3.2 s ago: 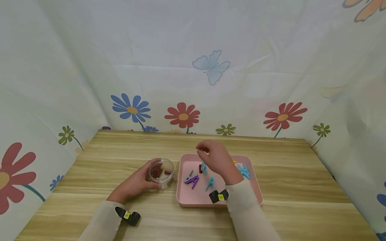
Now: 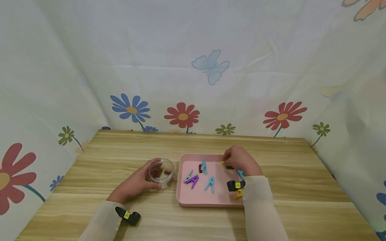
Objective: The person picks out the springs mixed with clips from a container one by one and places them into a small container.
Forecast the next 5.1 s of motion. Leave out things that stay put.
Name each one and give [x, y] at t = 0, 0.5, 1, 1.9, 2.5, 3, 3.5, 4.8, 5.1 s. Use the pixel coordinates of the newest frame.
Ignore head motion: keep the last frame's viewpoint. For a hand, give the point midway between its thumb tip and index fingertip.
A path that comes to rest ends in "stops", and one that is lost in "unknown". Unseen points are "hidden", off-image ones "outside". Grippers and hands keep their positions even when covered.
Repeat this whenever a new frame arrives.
right hand: [219, 161] [219, 163] [219, 164] [220, 168] [219, 169] [218, 168] [216, 164] [205, 163] [202, 162]

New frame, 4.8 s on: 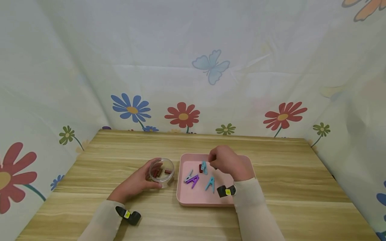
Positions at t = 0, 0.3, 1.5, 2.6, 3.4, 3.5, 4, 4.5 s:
dark green spring: hidden hidden [199, 158] [190, 160] [183, 163] [182, 163] [177, 167] [174, 168]
right hand: [205, 163] [203, 162] [190, 160] [180, 160] [173, 164] [172, 164] [167, 167] [165, 170]

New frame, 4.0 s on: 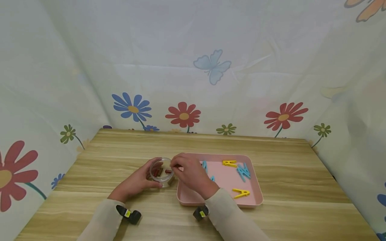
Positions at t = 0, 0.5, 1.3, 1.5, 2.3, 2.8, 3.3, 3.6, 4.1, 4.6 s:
dark green spring: [177, 166] [175, 168] [165, 184] stops
right hand: [168, 166] [165, 169] [165, 170] [165, 170] [173, 162] [180, 160] [184, 161] [188, 160] [192, 160] [196, 162]

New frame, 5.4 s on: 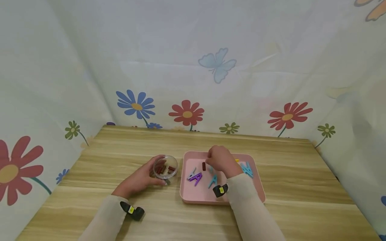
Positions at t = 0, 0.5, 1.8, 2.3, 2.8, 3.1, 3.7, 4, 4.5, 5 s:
red spring: [204, 166] [204, 166] hidden [203, 159] [205, 154] [203, 154] [199, 155] [197, 156] [194, 156] [192, 156]
right hand: [203, 160] [200, 163] [198, 163] [197, 160] [198, 156] [196, 155] [192, 156] [190, 156] [187, 156] [184, 155]

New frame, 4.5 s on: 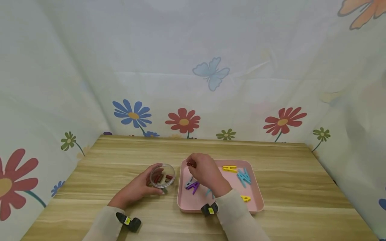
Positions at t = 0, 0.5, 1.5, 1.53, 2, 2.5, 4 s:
red spring: [191, 164] [189, 164] [182, 166] [182, 166] [179, 168] [175, 171] hidden
right hand: [184, 164] [181, 163] [174, 165] [174, 165] [170, 167] [166, 171] unknown

